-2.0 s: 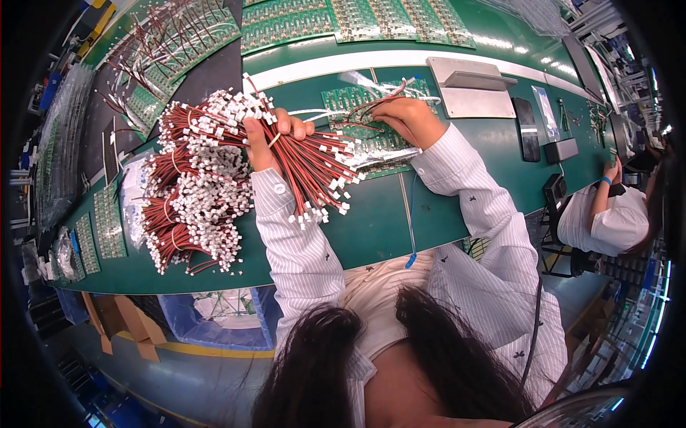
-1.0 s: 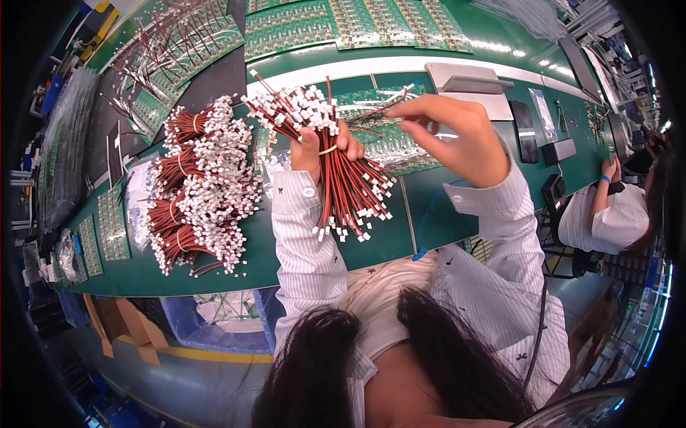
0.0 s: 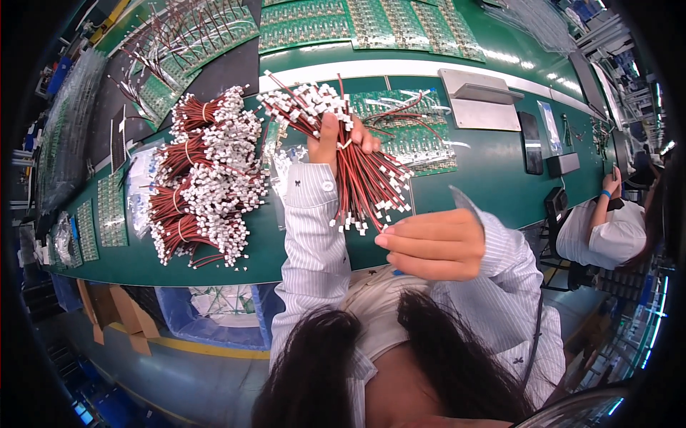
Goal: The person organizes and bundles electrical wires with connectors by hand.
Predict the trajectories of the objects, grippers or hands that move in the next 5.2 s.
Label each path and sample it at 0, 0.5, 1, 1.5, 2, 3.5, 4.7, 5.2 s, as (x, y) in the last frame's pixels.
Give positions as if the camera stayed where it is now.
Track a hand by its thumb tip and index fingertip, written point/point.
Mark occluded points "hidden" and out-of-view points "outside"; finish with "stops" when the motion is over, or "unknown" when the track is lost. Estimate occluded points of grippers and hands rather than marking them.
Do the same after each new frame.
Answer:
banded bundle of red-black wires with white connectors: (343, 144) (337, 142) (322, 139) (323, 139) (323, 140) (327, 140) (365, 158) (370, 160)
single red-black connector wire: (366, 203) (381, 182) (430, 109) (419, 105) (415, 106) (418, 110) hidden hidden
left hand: (318, 112)/(348, 125) (324, 115)/(339, 120) (293, 111)/(327, 127) (299, 112)/(325, 119) (299, 111)/(327, 121) (305, 112)/(330, 121) (352, 150)/(379, 134) (383, 146)/(386, 132)
right hand: (413, 252)/(400, 247) (420, 191)/(421, 183) (437, 141)/(438, 133) (406, 120)/(400, 115) (403, 126)/(396, 122) (402, 131)/(392, 122) (375, 143)/(387, 131) (415, 111)/(411, 101)

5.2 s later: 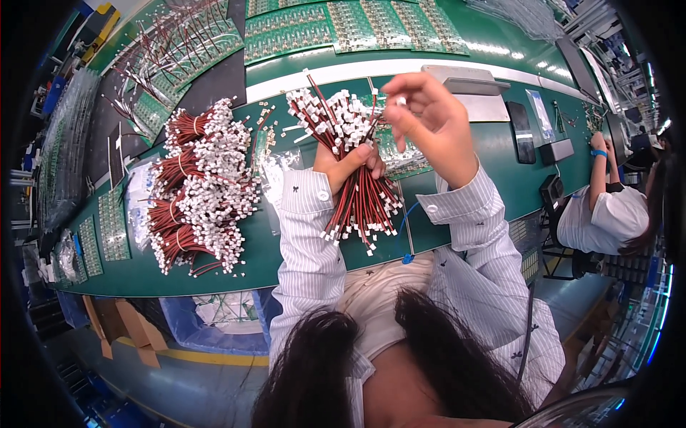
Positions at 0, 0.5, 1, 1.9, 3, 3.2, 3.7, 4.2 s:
banded bundle of red-black wires with white connectors: (355, 162) (343, 155) (332, 147) (330, 147) (326, 143) (325, 143) (333, 152) (354, 164)
single red-black connector wire: (377, 119) (411, 117) (373, 147) (362, 146) (420, 121) (418, 129) (412, 121) hidden
left hand: (366, 146)/(370, 132) (335, 130)/(353, 154) (333, 127)/(346, 123) (334, 127)/(341, 124) (320, 124)/(327, 111) (319, 122)/(330, 125) (320, 127)/(339, 138) (357, 149)/(368, 152)
right hand: (393, 109)/(389, 99) (478, 102)/(456, 99) (419, 169)/(415, 158) (399, 171)/(405, 166) (398, 127)/(397, 120) (396, 128)/(395, 120) (399, 131)/(400, 123) (374, 149)/(376, 145)

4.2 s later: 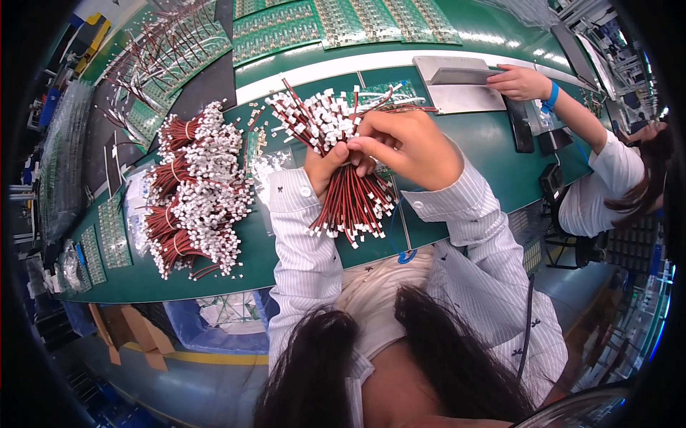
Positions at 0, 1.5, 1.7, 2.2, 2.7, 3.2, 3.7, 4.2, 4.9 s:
banded bundle of red-black wires with white connectors: (342, 162) (320, 146) (320, 145) (318, 144) (320, 143) (320, 143) (322, 143) (330, 147) (351, 161)
single red-black connector wire: hidden (359, 134) (365, 126) (414, 118) (422, 107) (425, 101) (421, 109) (422, 109) hidden
left hand: (343, 146)/(356, 148) (313, 126)/(330, 123) (317, 124)/(331, 118) (320, 126)/(320, 107) (319, 125)/(320, 106) (318, 126)/(320, 108) (319, 127)/(320, 110) (311, 124)/(338, 124) (361, 142)/(367, 146)
right hand: (361, 146)/(363, 141) (403, 149)/(403, 141) (405, 144)/(404, 138) (413, 133)/(414, 129) (403, 115)/(402, 110) (402, 117)/(399, 110) (402, 116)/(399, 111) (411, 127)/(408, 117) (378, 134)/(377, 131)

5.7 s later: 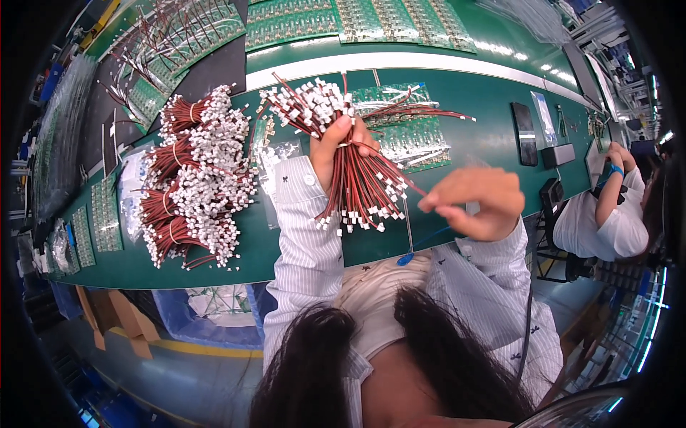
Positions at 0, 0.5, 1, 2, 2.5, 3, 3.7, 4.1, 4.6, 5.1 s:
banded bundle of red-black wires with white connectors: (345, 144) (364, 164) (364, 160) (359, 152) (367, 160) (356, 143) stops
single red-black connector wire: (394, 171) (429, 152) (421, 162) (404, 152) (423, 161) (395, 142) (393, 164) (490, 117) (467, 119) (448, 101)
left hand: (344, 117)/(357, 129) (383, 145)/(384, 150) (376, 146)/(386, 120) (365, 140)/(383, 116) (385, 166)/(384, 151) (360, 129)/(368, 120) (363, 125)/(365, 120) (369, 127)/(365, 118) (366, 129)/(365, 119) (368, 128)/(369, 126)
right hand: (444, 205)/(442, 192) (490, 145)/(484, 136) (483, 159)/(479, 150) (457, 157)/(450, 154) (491, 130)/(478, 141) (436, 172)/(429, 172) (432, 175)/(429, 170) (463, 134)/(461, 129) (443, 137)/(439, 132) (427, 117)/(428, 112)

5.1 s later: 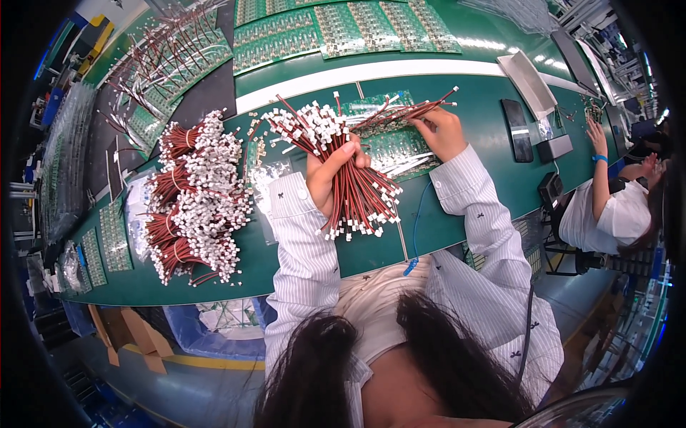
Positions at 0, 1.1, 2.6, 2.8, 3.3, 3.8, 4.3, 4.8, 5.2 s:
banded bundle of red-black wires with white connectors: (342, 162) (350, 172) (331, 164) (334, 165) (333, 163) (343, 171) (327, 162) stops
single red-black connector wire: hidden hidden (396, 127) (396, 130) (391, 142) (393, 181) (453, 115) (442, 110) (438, 117)
left hand: (349, 142)/(352, 141) (365, 158)/(367, 154) (336, 149)/(344, 125) (339, 150)/(347, 128) (344, 148)/(343, 137) (364, 157)/(360, 161) (336, 142)/(339, 146) (331, 140)/(336, 154) (332, 143)/(338, 153)
right hand: (414, 123)/(415, 118) (427, 143)/(429, 137) (469, 113)/(451, 110) (459, 119)/(445, 115) (454, 147)/(443, 135) (432, 173)/(431, 170) (429, 120)/(429, 117) (425, 121)/(422, 114) (424, 125)/(421, 119)

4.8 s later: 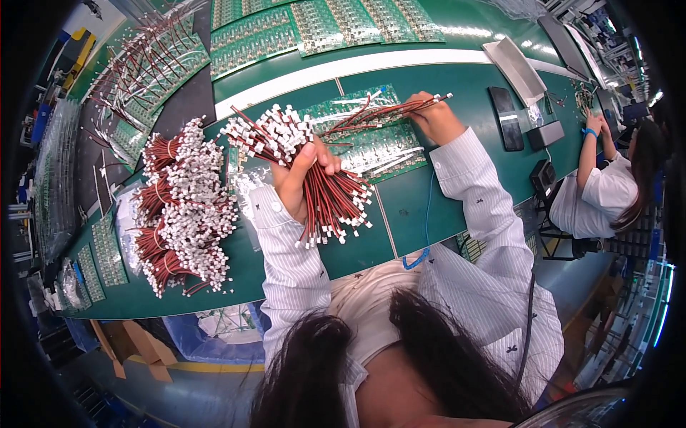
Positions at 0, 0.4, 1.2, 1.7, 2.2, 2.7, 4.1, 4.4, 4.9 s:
banded bundle of red-black wires with white connectors: (302, 166) (304, 168) (284, 161) (300, 179) (328, 192) (332, 194) (306, 189) (314, 193) (318, 190)
green circuit board panel with wires: (360, 137) (362, 136) (384, 111) stops
single red-black connector wire: hidden hidden hidden hidden hidden (344, 167) (366, 151) (368, 149) (382, 154)
left hand: (310, 143)/(316, 156) (311, 146)/(318, 156) (275, 140)/(287, 129) (282, 160)/(315, 144) (319, 182)/(344, 177) (345, 183)/(353, 168) (307, 172)/(313, 148) (319, 180)/(318, 148) (327, 178)/(325, 152)
right hand: (409, 114)/(407, 108) (409, 118)/(406, 113) (429, 96)/(432, 93) (402, 188)/(401, 182) (349, 174)/(350, 164) (359, 159)/(354, 145) (430, 130)/(426, 122) (432, 127)/(428, 119) (433, 111)/(430, 107)

